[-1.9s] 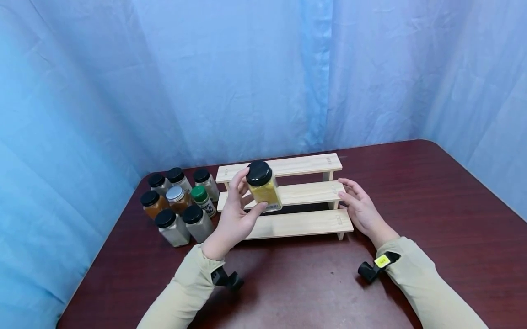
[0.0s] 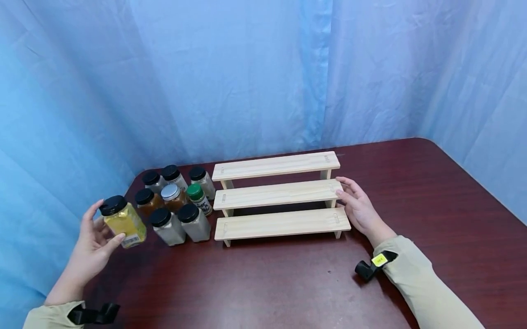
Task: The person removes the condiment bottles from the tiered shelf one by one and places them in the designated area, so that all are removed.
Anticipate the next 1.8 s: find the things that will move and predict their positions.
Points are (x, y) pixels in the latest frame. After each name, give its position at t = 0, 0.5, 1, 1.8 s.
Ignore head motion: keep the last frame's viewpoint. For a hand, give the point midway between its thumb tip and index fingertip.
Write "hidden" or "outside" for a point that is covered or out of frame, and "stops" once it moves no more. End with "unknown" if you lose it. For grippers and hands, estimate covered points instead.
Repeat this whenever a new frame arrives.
black-lidded jar of yellow spice: (124, 222) (137, 234) (144, 235) (140, 236)
left hand: (120, 214) (138, 222) (146, 226) (142, 229)

